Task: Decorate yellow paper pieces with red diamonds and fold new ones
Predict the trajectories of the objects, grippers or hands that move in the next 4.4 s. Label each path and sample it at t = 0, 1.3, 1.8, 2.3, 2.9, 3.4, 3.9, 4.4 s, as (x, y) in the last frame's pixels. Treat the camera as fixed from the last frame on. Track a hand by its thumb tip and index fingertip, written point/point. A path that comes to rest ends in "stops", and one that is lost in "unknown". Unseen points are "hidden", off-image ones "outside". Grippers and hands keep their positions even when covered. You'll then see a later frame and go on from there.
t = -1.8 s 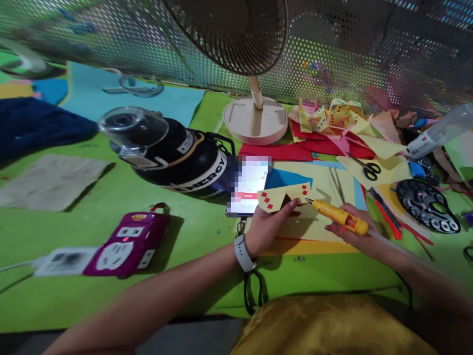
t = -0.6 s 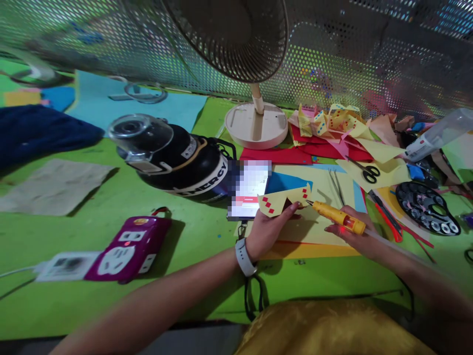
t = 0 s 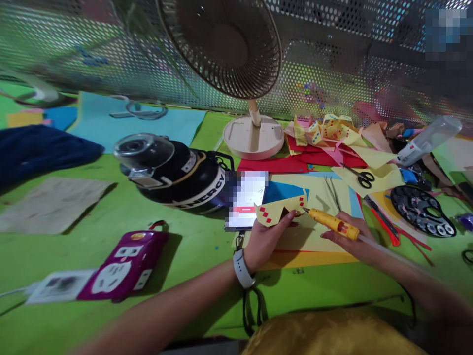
yellow hot glue gun: (333, 224) (411, 212) stops
metal tweezers: (333, 194) (333, 194) (336, 190) (330, 176) (302, 148) (286, 149) (286, 150) (284, 157)
right hand: (325, 234)/(337, 235) (348, 211)/(350, 200) (343, 198)/(331, 192) (322, 176)/(323, 179) (290, 147)/(292, 152) (275, 149)/(276, 153) (277, 151)/(275, 154) (275, 158)/(275, 161)

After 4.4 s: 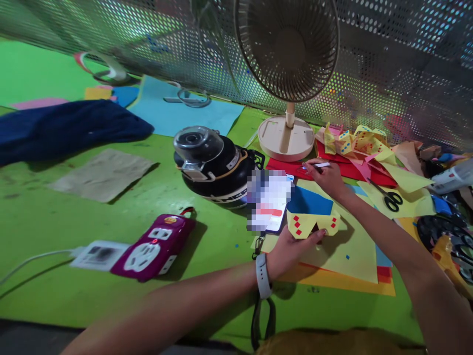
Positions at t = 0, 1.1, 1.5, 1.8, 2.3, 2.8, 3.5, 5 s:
metal tweezers: (316, 166) (350, 172) (346, 176) (345, 176) (348, 175) (352, 173) (346, 174) (388, 197)
right hand: (306, 165)/(304, 167) (337, 171)/(333, 172) (333, 176)/(329, 176) (333, 174)/(328, 175) (336, 172)/(331, 173) (339, 170)/(334, 171) (334, 171)/(330, 171) (377, 187)/(371, 190)

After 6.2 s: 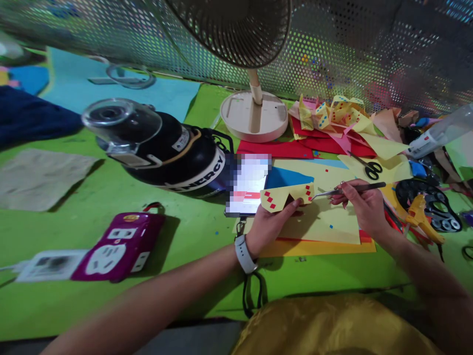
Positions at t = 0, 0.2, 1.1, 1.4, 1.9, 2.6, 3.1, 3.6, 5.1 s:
right hand: (341, 186)/(336, 189) (341, 186)/(337, 189) (341, 196)/(338, 196) (340, 196)/(337, 196) (340, 196)/(337, 196) (345, 194)/(343, 193) (342, 195)/(341, 192) (341, 193)/(340, 193) (343, 191)/(342, 192)

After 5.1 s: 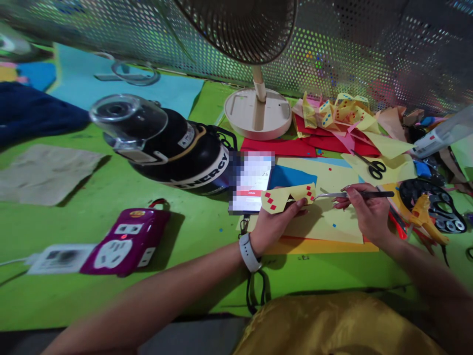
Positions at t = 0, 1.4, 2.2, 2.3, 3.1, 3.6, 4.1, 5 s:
folded yellow paper piece with red diamonds: (288, 195) (288, 197) (291, 197) (292, 199) (297, 202) (298, 201) stops
metal tweezers: (356, 195) (355, 199) (353, 196) (345, 193) (340, 197) (341, 197) (345, 193) (347, 192)
left hand: (306, 200)/(297, 197) (307, 204)/(295, 199) (310, 206)/(305, 204) (312, 208)/(307, 202) (314, 213)/(303, 201) (316, 213)/(313, 202) (318, 217)/(314, 204) (318, 219)/(314, 204)
right hand: (348, 190)/(346, 191) (345, 195)/(344, 194) (339, 198)/(337, 189) (326, 206)/(328, 193) (321, 212)/(323, 194) (321, 213)/(324, 195) (325, 208)/(329, 188) (325, 208)/(327, 192)

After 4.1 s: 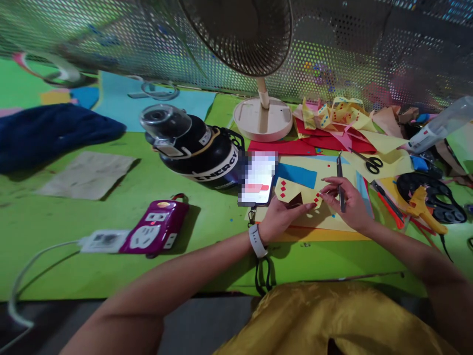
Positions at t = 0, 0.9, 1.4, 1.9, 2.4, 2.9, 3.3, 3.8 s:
folded yellow paper piece with red diamonds: (300, 192) (301, 191) (301, 191) (301, 192) (318, 171) (351, 142) (317, 139) (295, 116)
metal tweezers: (341, 183) (342, 182) (342, 183) (342, 183) (361, 171) (392, 151) (349, 131) (321, 111)
right hand: (322, 198)/(326, 179) (323, 197)/(324, 183) (323, 197)/(326, 183) (323, 198)/(324, 184) (340, 183)/(346, 168) (369, 155)/(380, 139) (332, 142)/(336, 132) (309, 119)/(310, 111)

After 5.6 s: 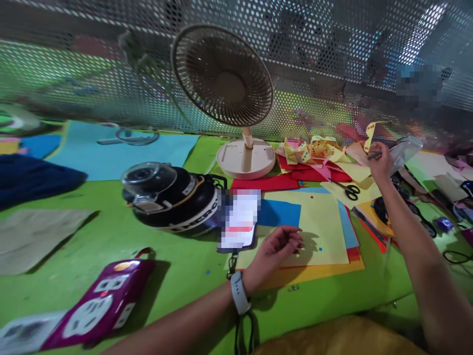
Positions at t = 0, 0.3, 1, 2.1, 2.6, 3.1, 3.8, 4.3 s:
folded yellow paper piece with red diamonds: (370, 135) (373, 150) hidden hidden hidden hidden hidden hidden
metal tweezers: (378, 154) (380, 164) (349, 200) (346, 209) stops
left hand: (297, 240)/(298, 233) (299, 241)/(299, 234) (312, 279)/(320, 251) (311, 278)/(312, 242) (305, 260)/(310, 240) (303, 253)/(301, 229) (304, 259)/(301, 223) (306, 264)/(299, 225)
right hand: (371, 154)/(374, 145) (372, 161)/(370, 155) (349, 206)/(341, 200) (338, 271)/(327, 248) (333, 262)/(327, 246) stops

